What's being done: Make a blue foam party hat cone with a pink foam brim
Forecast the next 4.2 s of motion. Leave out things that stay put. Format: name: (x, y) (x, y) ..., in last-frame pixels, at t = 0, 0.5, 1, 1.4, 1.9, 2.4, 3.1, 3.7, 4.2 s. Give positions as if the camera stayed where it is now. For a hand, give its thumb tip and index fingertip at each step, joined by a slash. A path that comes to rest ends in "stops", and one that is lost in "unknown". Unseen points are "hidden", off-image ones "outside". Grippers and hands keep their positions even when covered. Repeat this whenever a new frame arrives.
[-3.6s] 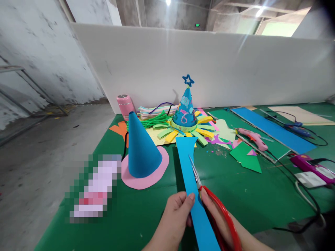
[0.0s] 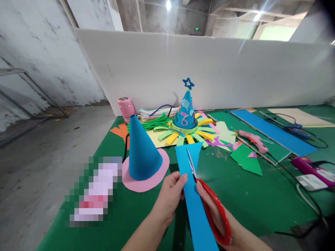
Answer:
red-handled scissors: (198, 183) (198, 179) (198, 176) (215, 163) (215, 164) (204, 164) (225, 160) (201, 160) (235, 125)
long blue foam strip: (194, 199) (194, 200) (195, 201) (192, 195) (197, 186) (196, 184) (197, 186) (198, 187) (213, 141)
left hand: (189, 174)/(187, 184) (190, 177)/(189, 187) (193, 180)/(193, 191) (184, 161)/(184, 169) (187, 140)/(186, 144) (183, 144)/(185, 147) (185, 146)/(184, 147) (188, 151)/(189, 153) (195, 160)/(187, 148)

